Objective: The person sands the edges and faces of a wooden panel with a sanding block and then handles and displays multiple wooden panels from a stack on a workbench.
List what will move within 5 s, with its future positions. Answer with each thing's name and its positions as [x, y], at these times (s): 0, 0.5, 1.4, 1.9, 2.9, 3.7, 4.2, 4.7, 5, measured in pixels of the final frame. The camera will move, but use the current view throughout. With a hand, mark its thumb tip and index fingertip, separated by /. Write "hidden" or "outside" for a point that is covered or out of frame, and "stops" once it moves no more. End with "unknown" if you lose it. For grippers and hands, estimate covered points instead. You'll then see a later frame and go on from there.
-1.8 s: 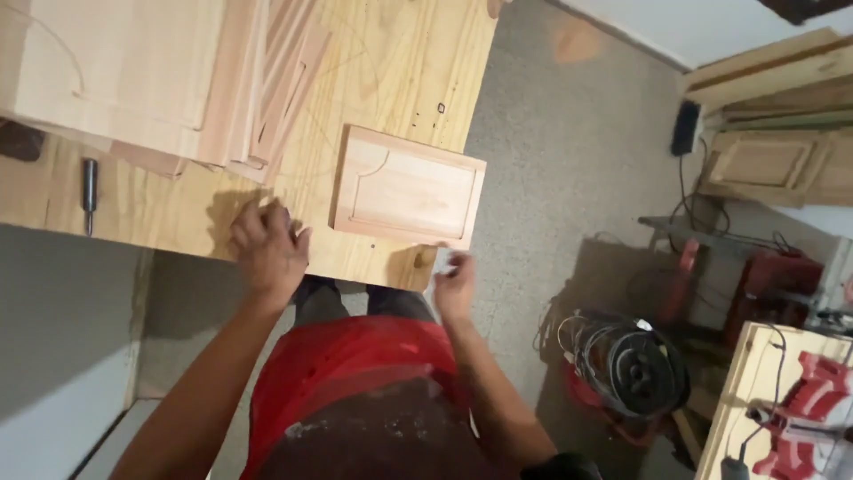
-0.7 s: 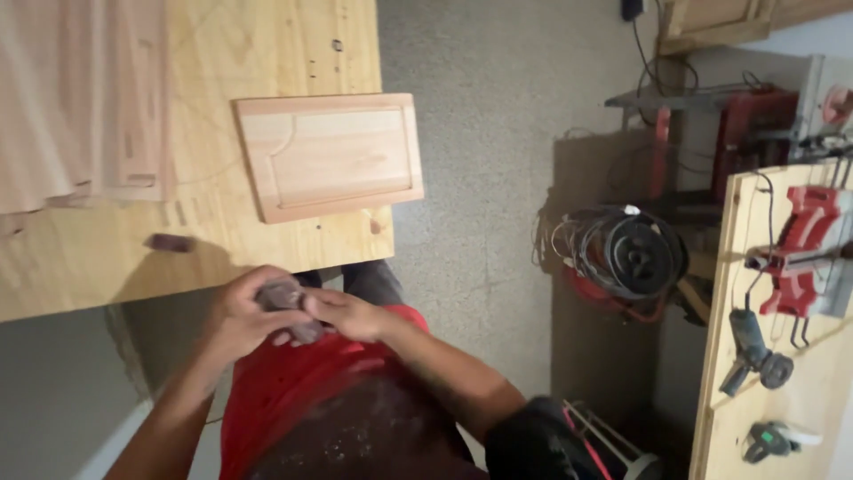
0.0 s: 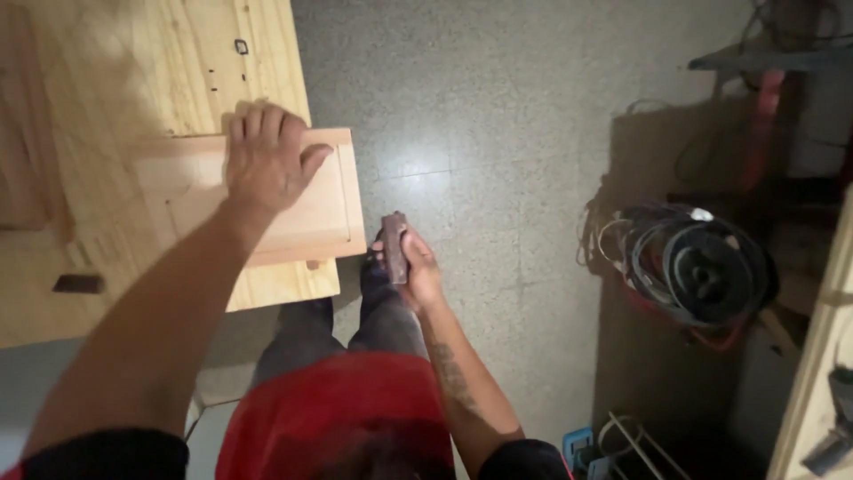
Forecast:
dark red sanding block: [395, 248] [370, 225] [365, 187] [349, 149] [350, 158] [349, 240] [354, 118] [337, 115] [345, 124]
left hand: [327, 150]/[296, 127] [313, 137]/[284, 129] [320, 140]/[292, 132] stops
right hand: [405, 235]/[397, 218] [353, 240]/[359, 224] [364, 177]/[345, 165] [353, 138]/[351, 157] [346, 168]/[353, 136] [340, 250]/[342, 223] [349, 115]/[353, 94] [336, 114]/[341, 135] [325, 122]/[346, 129]

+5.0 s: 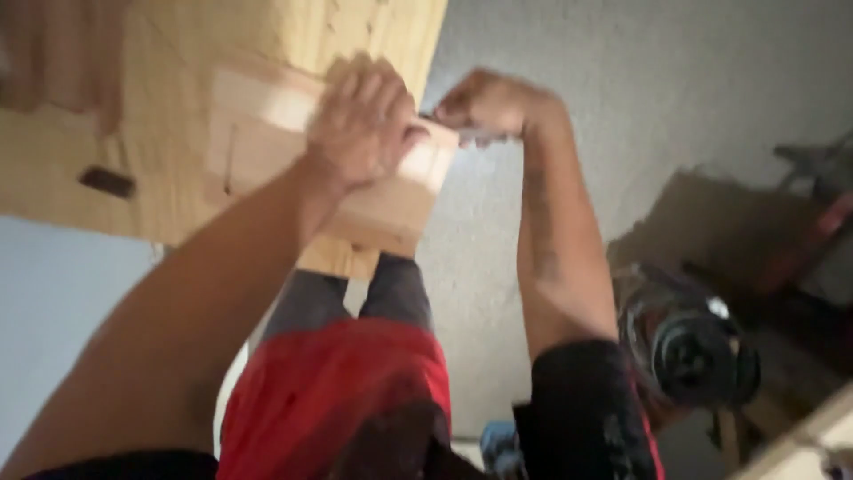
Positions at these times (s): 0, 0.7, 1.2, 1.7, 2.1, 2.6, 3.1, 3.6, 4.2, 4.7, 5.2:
small wooden panel with routed groove: [325, 157] [328, 168] [358, 209] [351, 196] [352, 200] [352, 192] [348, 193] [346, 194] [332, 189] [335, 193] [343, 190]
dark red sanding block: [460, 129] [465, 153] [454, 237] [459, 210] [448, 242] [456, 243] [459, 226] [469, 197] [437, 147] [463, 227] [455, 208]
left hand: [428, 135]/[405, 90] [435, 136]/[406, 113] [418, 175]/[404, 117] [434, 193]/[442, 146] [436, 189]/[432, 147] [430, 186]/[437, 142] [422, 184]/[430, 142] [421, 179]/[436, 140] [399, 145]/[409, 115] [392, 142]/[400, 129] [407, 152]/[409, 120]
right hand: [438, 118]/[459, 137] [459, 158]/[480, 133] [461, 248]/[469, 215] [478, 218]/[467, 189] [461, 248]/[472, 221] [441, 243]/[473, 227] [468, 233]/[472, 208] [485, 205]/[469, 222] [433, 174]/[446, 126] [458, 250]/[466, 206] [472, 204]/[457, 188]

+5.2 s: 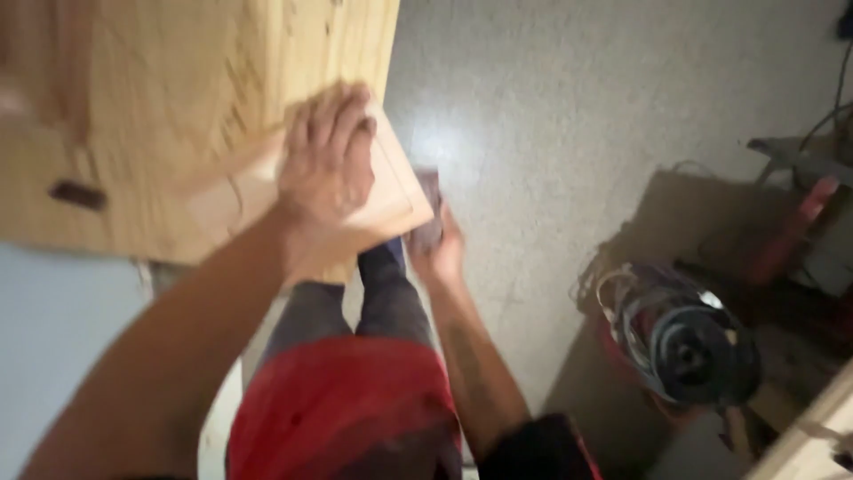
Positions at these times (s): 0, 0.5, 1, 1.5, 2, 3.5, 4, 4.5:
small wooden panel with routed groove: [309, 189] [310, 185] [305, 186] [344, 161] [334, 160] [324, 157] [324, 164] [331, 165]
dark red sanding block: [426, 207] [451, 199] [392, 279] [410, 251] [406, 180] [322, 151] [295, 228] [277, 287]
left hand: [369, 148]/[369, 119] [366, 164]/[371, 123] [386, 224]/[404, 203] [336, 164]/[344, 104] [344, 163]/[326, 97] [282, 144]/[304, 98] [275, 142]/[284, 93] [268, 141]/[295, 97]
right hand: [443, 202]/[427, 188] [448, 218]/[463, 192] [381, 293]/[381, 277] [417, 249]/[421, 225] [398, 188]/[420, 159] [306, 172]/[304, 148] [300, 215]/[307, 183] [282, 287]/[267, 265]

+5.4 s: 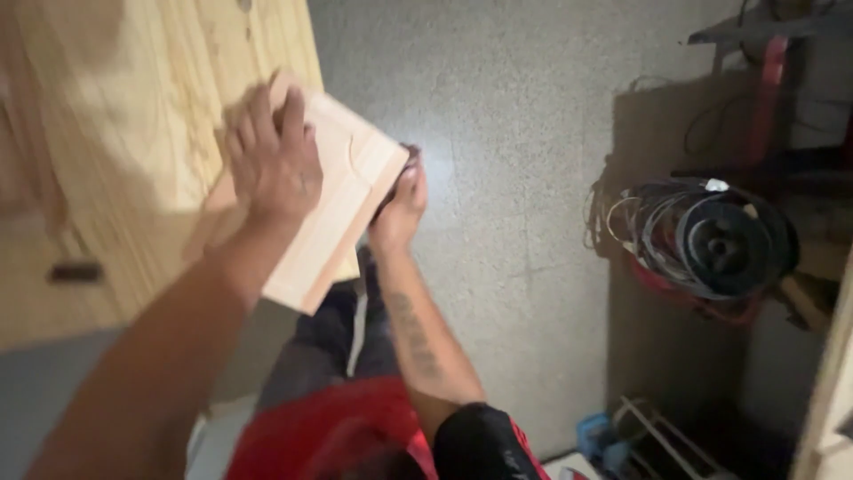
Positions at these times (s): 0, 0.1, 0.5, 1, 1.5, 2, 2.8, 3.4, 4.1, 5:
small wooden panel with routed groove: [300, 193] [301, 177] [295, 177] [297, 180] [272, 185] [261, 160] [260, 167] [252, 163] [252, 179] [255, 145]
dark red sanding block: [404, 171] [408, 149] [412, 159] [386, 118] [388, 187] [385, 135] [376, 152] [360, 141] [370, 149] [355, 72]
left hand: [307, 128]/[295, 86] [307, 128]/[295, 86] [307, 113]/[290, 73] [315, 128]/[306, 85] [337, 151]/[359, 123] [319, 139]/[350, 106] [318, 127]/[330, 97] [320, 127]/[328, 98] [321, 112]/[310, 101] [326, 104]/[312, 102]
right hand: [410, 170]/[400, 150] [419, 158]/[413, 145] [412, 142]/[410, 126] [380, 108]/[364, 117] [396, 169]/[370, 159] [390, 128]/[369, 113] [371, 148]/[367, 124] [358, 145]/[356, 128] [359, 130]/[361, 103] [347, 83]/[369, 85]

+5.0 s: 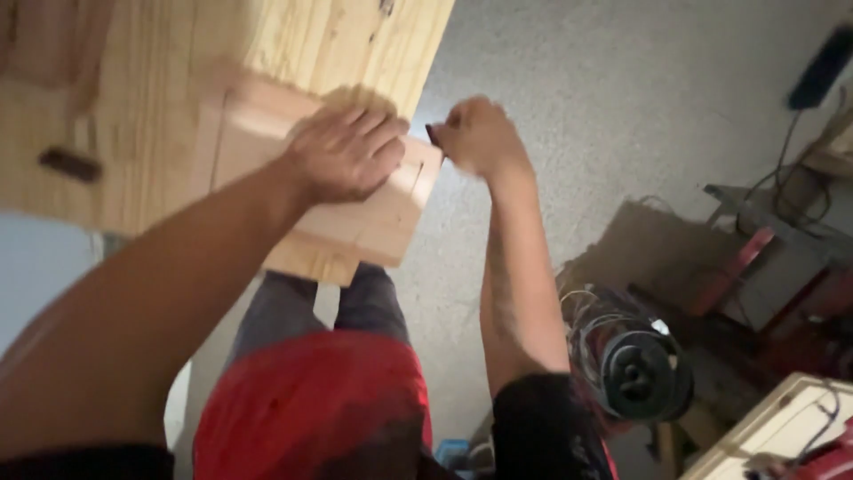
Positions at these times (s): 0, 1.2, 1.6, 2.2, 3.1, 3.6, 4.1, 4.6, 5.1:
small wooden panel with routed groove: [317, 171] [307, 179] [309, 190] [321, 200] [338, 202] [337, 202] [358, 174] [351, 176] [346, 172]
dark red sanding block: [436, 136] [451, 155] [442, 185] [354, 372] [432, 273] [445, 268] [396, 295] [413, 244] [428, 184]
left hand: [402, 168]/[388, 154] [385, 173]/[384, 157] [391, 169]/[386, 150] [380, 200]/[405, 179] [389, 171]/[380, 123] [391, 162]/[388, 125] [431, 137]/[423, 74] [410, 130]/[416, 89] [401, 133]/[406, 82]
right hand: [425, 144]/[441, 149] [436, 176]/[456, 144] [425, 196]/[457, 164] [342, 374]/[358, 348] [439, 287]/[450, 261] [449, 285]/[449, 252] [390, 307]/[411, 275] [402, 254]/[431, 224] [417, 195]/[442, 166]

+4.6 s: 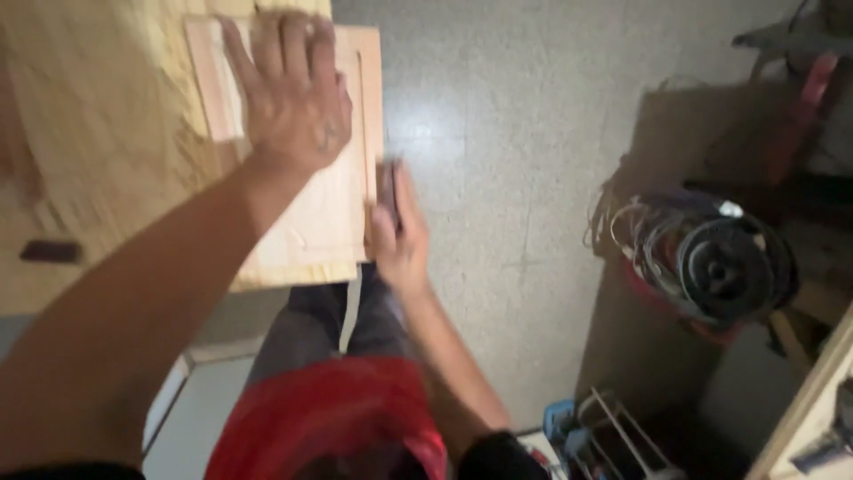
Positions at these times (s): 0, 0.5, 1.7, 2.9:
dark red sanding block: [388, 197] [381, 139] [384, 57] [396, 278]
left hand: [335, 75]/[318, 23] [330, 83]/[309, 23] [314, 81]/[320, 34] unknown
right hand: [380, 211]/[400, 170] [370, 142]/[383, 100] [400, 50]/[388, 17] [388, 276]/[402, 250]

